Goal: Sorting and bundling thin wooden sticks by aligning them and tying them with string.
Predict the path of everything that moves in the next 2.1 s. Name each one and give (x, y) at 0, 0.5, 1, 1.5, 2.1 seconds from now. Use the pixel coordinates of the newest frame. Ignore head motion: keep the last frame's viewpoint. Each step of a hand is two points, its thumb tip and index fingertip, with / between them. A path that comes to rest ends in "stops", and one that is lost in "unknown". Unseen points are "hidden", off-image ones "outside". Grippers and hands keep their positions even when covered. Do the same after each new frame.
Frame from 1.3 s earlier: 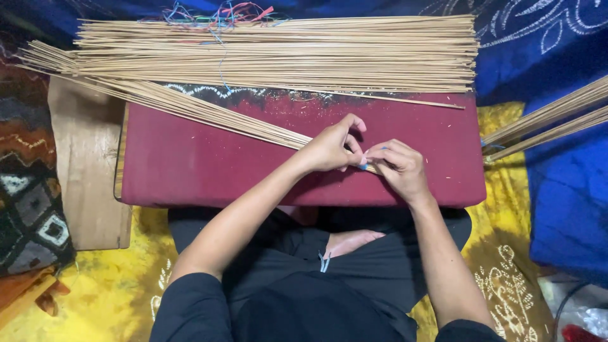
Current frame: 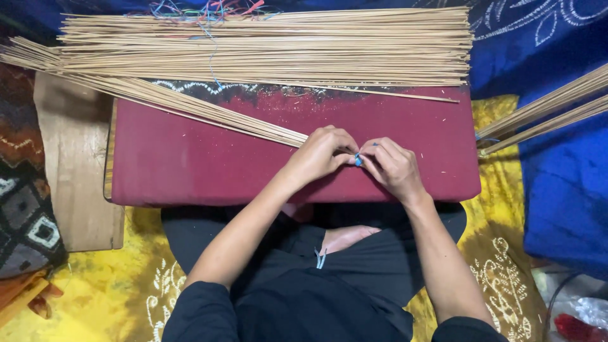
left hand: (351, 163)/(355, 155) (355, 159)/(354, 157) (349, 157)/(356, 155) (347, 168)/(363, 163) (359, 175)/(357, 166)
right hand: (361, 154)/(363, 153) (364, 153)/(365, 155) (366, 154)/(367, 157) (372, 149)/(371, 147) (367, 157)/(369, 153)

